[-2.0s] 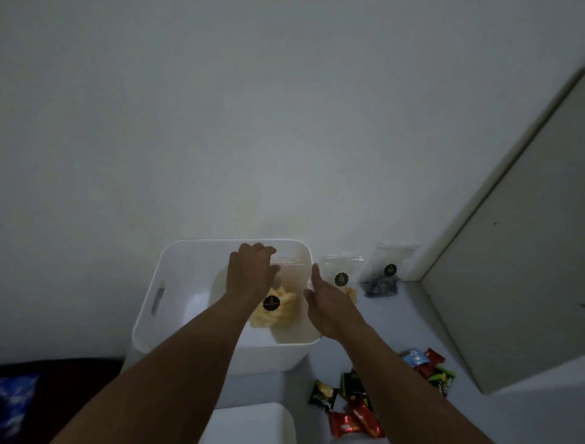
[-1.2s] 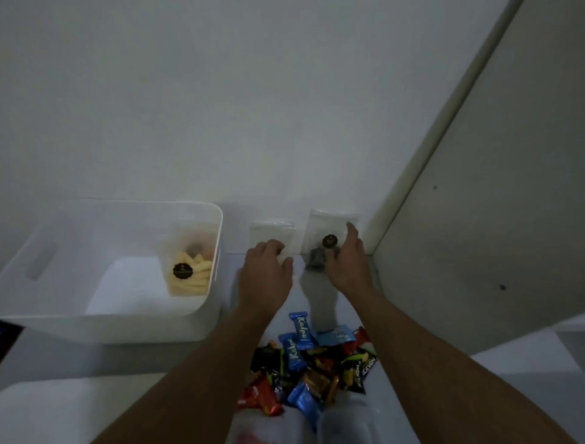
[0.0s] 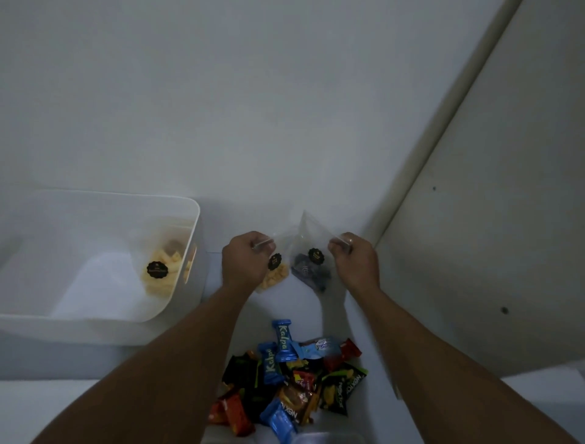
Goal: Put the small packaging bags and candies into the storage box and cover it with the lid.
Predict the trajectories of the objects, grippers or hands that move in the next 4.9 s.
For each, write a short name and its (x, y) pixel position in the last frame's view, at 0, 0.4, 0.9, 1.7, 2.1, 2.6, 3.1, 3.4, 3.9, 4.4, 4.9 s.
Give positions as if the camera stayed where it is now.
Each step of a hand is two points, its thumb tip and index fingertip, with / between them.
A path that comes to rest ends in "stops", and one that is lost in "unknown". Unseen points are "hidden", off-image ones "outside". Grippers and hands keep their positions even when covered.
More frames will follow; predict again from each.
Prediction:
clear bag of orange snacks: (275, 263) (264, 231) (67, 217) outside (7, 260) (122, 288) (137, 294) (132, 299) (135, 299) stops
clear bag of dark snacks: (314, 256) (329, 244) (196, 224) (115, 274) (140, 282) (159, 258) stops
left hand: (271, 243)/(272, 243) (259, 192)/(261, 195) (53, 160)/(61, 162) outside (8, 213)/(13, 214) (115, 261)/(123, 258) (132, 270)/(141, 262) (141, 279)/(137, 269) (137, 280)/(135, 273) (124, 275)/(128, 261) outside/(132, 394)
right hand: (334, 245)/(333, 253) (350, 215)/(348, 232) (214, 156)/(204, 156) (120, 244)/(114, 238) (146, 239)/(157, 233) (176, 257)/(188, 222) (180, 255)/(189, 220) (164, 251)/(187, 222) (161, 260)/(186, 228) (162, 282)/(198, 255) outside

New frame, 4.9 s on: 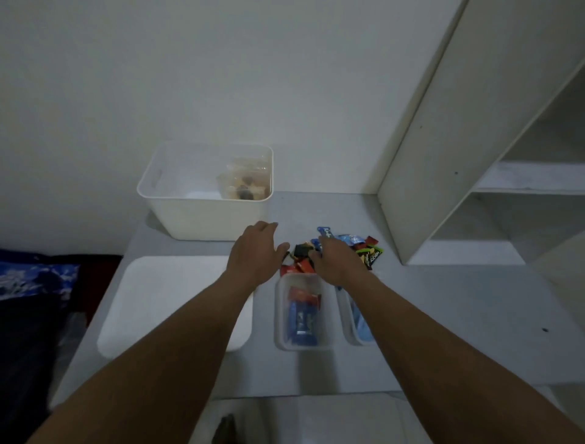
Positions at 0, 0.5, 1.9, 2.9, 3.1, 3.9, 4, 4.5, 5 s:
clear container with blue and red packets: (303, 313) (301, 313) (366, 300) (303, 223) (260, 191) (196, 178) (198, 182) (199, 194) (203, 199)
clear container with light blue packets: (360, 322) (360, 322) (379, 337) (309, 260) (261, 223) (188, 194) (188, 197) (189, 209) (194, 211)
left hand: (287, 242)/(274, 223) (282, 313)/(277, 309) (372, 305)/(367, 284) (285, 220)/(287, 190) (226, 176)/(228, 161) (160, 163)/(162, 144) (161, 165)/(163, 148) (170, 173)/(171, 160) (186, 174)/(184, 169)
right hand: (313, 251)/(321, 252) (323, 316)/(334, 294) (390, 300)/(400, 281) (324, 223)/(337, 186) (276, 186)/(289, 150) (193, 166)/(209, 146) (195, 171)/(209, 151) (197, 184)/(212, 165) (195, 180)/(199, 174)

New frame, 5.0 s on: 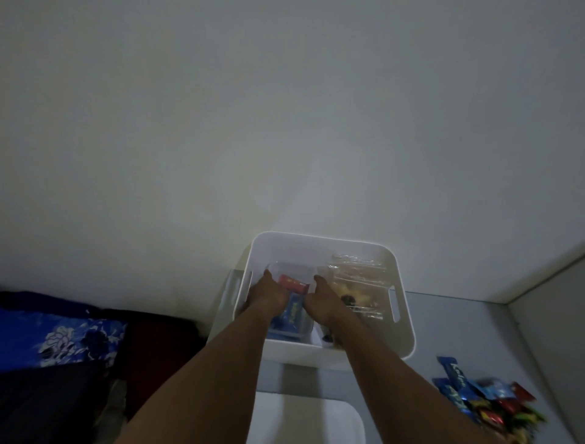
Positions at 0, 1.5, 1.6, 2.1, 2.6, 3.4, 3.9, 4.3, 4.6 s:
handful of black and red candies: hidden (399, 399) (400, 399) (411, 401) (430, 391) (336, 274) (353, 295) hidden hidden
handful of mixed wrapped candies: (505, 395) (506, 401) (503, 403) (493, 406) (506, 397) (372, 312) hidden hidden hidden
left hand: (285, 283)/(279, 269) (479, 441)/(445, 395) (466, 436)/(439, 400) (455, 424)/(440, 412) (473, 412)/(461, 404) (363, 286)/(354, 283) (384, 301)/(364, 288) (389, 324)/(371, 302) (455, 402)/(439, 385)
right hand: (299, 298)/(301, 282) (486, 425)/(487, 387) (489, 424)/(485, 395) (489, 414)/(492, 418) (514, 405)/(531, 416) (376, 310)/(384, 315) (400, 313)/(393, 298) (415, 325)/(410, 302) (463, 353)/(458, 324)

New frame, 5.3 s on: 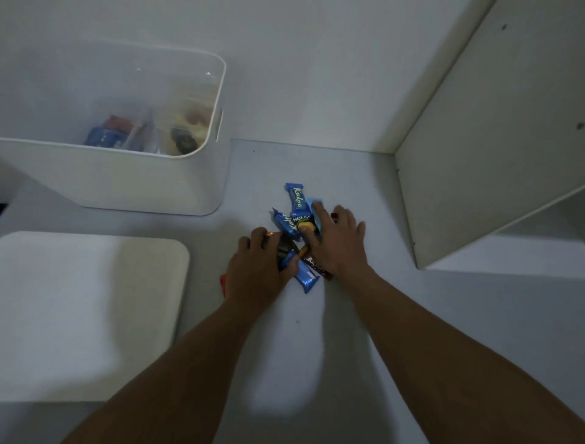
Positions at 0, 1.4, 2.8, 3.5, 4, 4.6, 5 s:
handful of blue, red and black candies: (282, 261) (95, 82) hidden hidden hidden hidden hidden
handful of mixed wrapped candies: (324, 220) (167, 94) hidden hidden hidden hidden hidden
handful of blue and black candies: (295, 212) (295, 212) (295, 212) (290, 212) (280, 231) (275, 228) (139, 106)
handful of brown and green candies: (318, 264) (318, 264) (318, 264) (339, 254) (339, 255) (316, 203) (185, 88)
left hand: (293, 260)/(277, 240) (17, 25)/(7, 37) (268, 217)/(267, 206) (301, 228)/(295, 209) (289, 246)/(279, 218) (274, 239)/(267, 225) (104, 90)/(92, 77)
right hand: (304, 226)/(317, 203) (128, 90)/(145, 94) (317, 208)/(331, 195) (319, 252)/(322, 242) (337, 266)/(347, 258) (319, 211)/(329, 207) (185, 96)/(207, 98)

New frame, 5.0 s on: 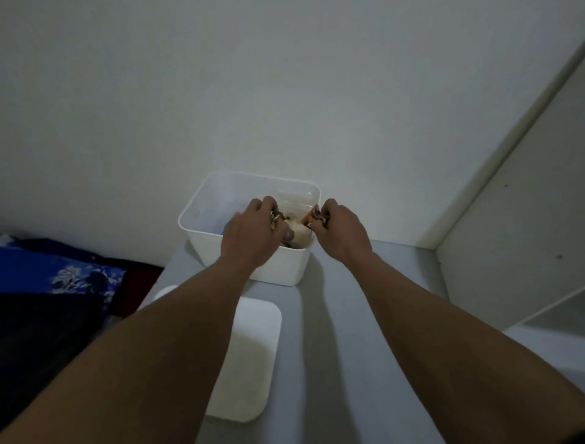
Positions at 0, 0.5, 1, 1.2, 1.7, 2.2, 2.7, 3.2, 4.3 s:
white box lid: (238, 352) (238, 352) (238, 352) (238, 352) (238, 352) (189, 349) (176, 348) (171, 279) (245, 200)
handful of blue and black candies: (276, 217) (265, 195) (285, 232) (285, 232) (285, 232) (285, 232) (285, 232) hidden hidden
handful of brown and green candies: (317, 217) (291, 239) (291, 239) (291, 239) (291, 239) (291, 239) (291, 239) hidden hidden
left hand: (280, 218)/(273, 210) (261, 191)/(256, 187) (284, 218)/(276, 210) (279, 220)/(267, 210) (193, 275)/(184, 263) (159, 348)/(143, 319) (131, 325)/(141, 316) (121, 252)/(135, 241) (205, 197)/(195, 183)
right hand: (314, 220)/(325, 221) (296, 215)/(302, 211) (300, 217)/(311, 220) (299, 222)/(310, 223) (274, 272)/(299, 254) (243, 363)/(272, 349) (241, 361)/(268, 344) (256, 293)/(291, 278) (291, 214)/(316, 209)

